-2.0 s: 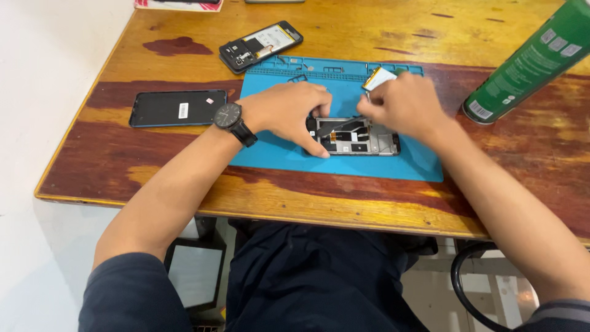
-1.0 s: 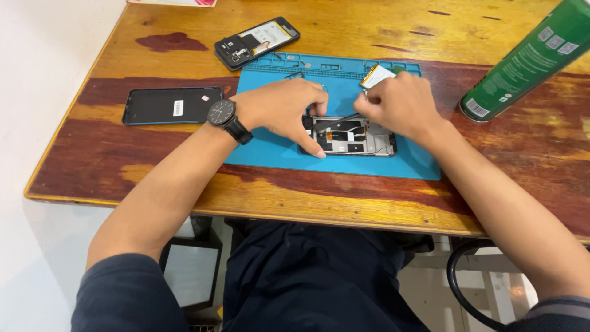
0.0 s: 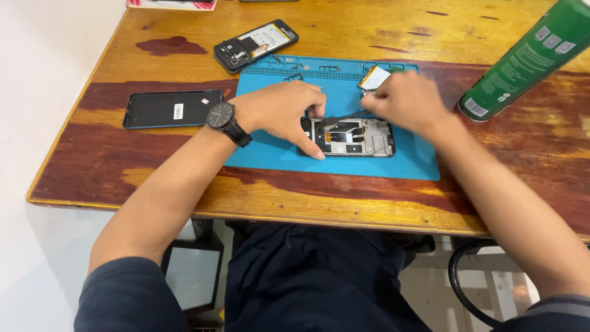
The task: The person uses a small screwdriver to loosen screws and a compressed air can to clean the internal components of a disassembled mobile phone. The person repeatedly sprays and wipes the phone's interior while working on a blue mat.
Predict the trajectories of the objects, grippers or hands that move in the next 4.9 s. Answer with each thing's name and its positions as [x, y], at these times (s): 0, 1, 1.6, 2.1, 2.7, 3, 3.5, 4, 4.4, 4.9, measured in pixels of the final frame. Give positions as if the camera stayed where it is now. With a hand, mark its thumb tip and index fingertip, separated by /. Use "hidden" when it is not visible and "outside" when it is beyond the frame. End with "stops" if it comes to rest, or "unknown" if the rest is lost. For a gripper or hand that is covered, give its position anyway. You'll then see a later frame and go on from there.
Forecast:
black cleaning brush: [348, 116] [358, 110] [346, 129] [360, 113] [346, 130] [343, 133] [348, 114] [347, 118] [345, 119] [357, 121]
right hand: [365, 98]/[378, 98] [368, 95]/[381, 98] [360, 106]/[372, 109] [369, 98]/[379, 95] [362, 106]/[373, 103] [362, 107]/[374, 110] [359, 98]/[371, 102] [364, 92]/[377, 99] [363, 95]/[377, 99] [368, 106]/[382, 110]

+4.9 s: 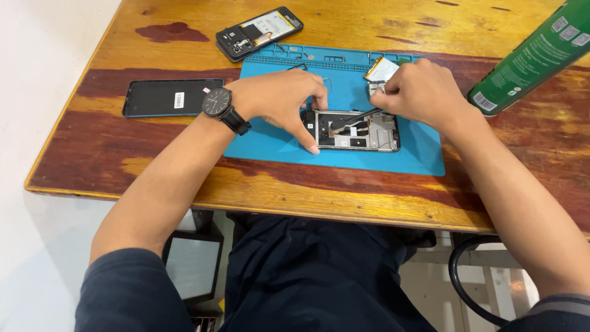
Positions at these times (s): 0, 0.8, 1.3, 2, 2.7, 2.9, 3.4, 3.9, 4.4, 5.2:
black cleaning brush: [361, 116] [349, 116] [351, 115] [380, 107] [414, 97] [422, 91] [417, 104] stops
right hand: [373, 101]/[387, 105] [370, 95]/[382, 99] [364, 96]/[376, 104] [360, 131]/[320, 116] [358, 130]/[316, 118] [353, 129]/[323, 121] [345, 131]/[318, 119] [338, 133]/[315, 122] [330, 137]/[321, 125] [333, 125]/[324, 115]

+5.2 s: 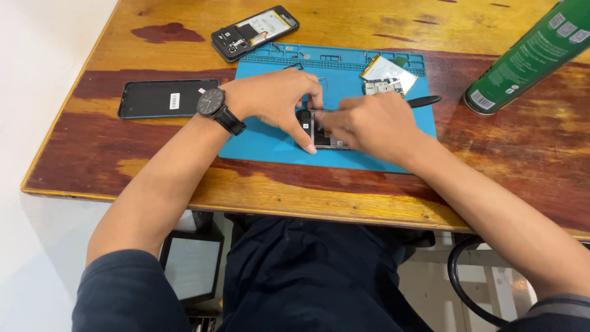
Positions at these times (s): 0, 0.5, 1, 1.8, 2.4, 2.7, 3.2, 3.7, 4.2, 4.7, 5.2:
black cleaning brush: [419, 102] [422, 102] [423, 102] [416, 104] [426, 105] [424, 104] [423, 101] [425, 102] [427, 101] [422, 102] [430, 96]
right hand: [332, 123]/[323, 113] [335, 123]/[327, 113] [334, 117]/[334, 113] [332, 132]/[328, 124] [335, 123]/[334, 115] [336, 123]/[332, 116] [335, 125]/[335, 119] [336, 126]/[336, 118] [337, 126]/[336, 118] [332, 124]/[332, 116] [338, 123]/[336, 114]

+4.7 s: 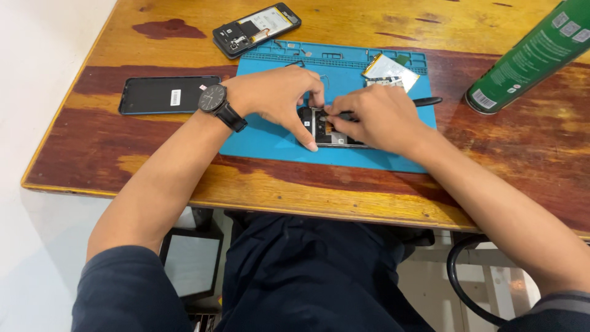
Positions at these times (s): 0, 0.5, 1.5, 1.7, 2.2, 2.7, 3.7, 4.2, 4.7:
right hand: [334, 123]/[333, 115] [339, 122]/[337, 113] [334, 119]/[322, 113] [337, 124]/[325, 122] [338, 121]/[327, 117] [340, 128]/[331, 128] [345, 137]/[337, 133] [338, 139]/[330, 136] [340, 117]/[335, 116]

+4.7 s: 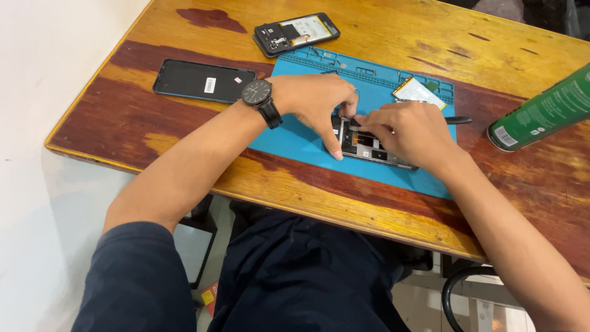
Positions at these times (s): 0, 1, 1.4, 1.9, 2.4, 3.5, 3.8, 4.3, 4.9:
black cleaning brush: [454, 120] [449, 128] [459, 128] [447, 141] [444, 135] [459, 119] [455, 123] stops
right hand: [368, 131]/[363, 129] [360, 136]/[351, 127] [362, 138]/[354, 134] [363, 138]/[353, 122] [357, 134]/[350, 124] [364, 148]/[356, 142] [363, 138]/[359, 134] [367, 135]/[363, 130] [363, 143]/[357, 138]

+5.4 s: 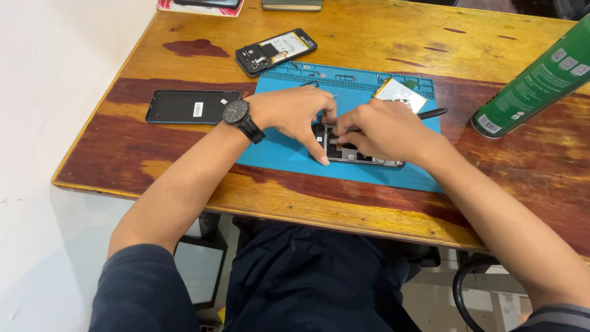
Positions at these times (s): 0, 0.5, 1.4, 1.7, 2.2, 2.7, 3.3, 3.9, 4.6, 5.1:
black cleaning brush: [430, 114] [427, 116] [420, 120] [418, 124] [426, 120] [424, 132] [419, 121] [429, 125] [424, 125] [429, 113]
right hand: [345, 140]/[340, 135] [350, 133]/[342, 131] [347, 140]/[340, 130] [346, 135]/[342, 127] [343, 146]/[336, 141] [349, 148]/[340, 142] [343, 143]/[335, 124] [352, 144]/[343, 142] [348, 134]/[341, 125] [358, 138]/[348, 133]

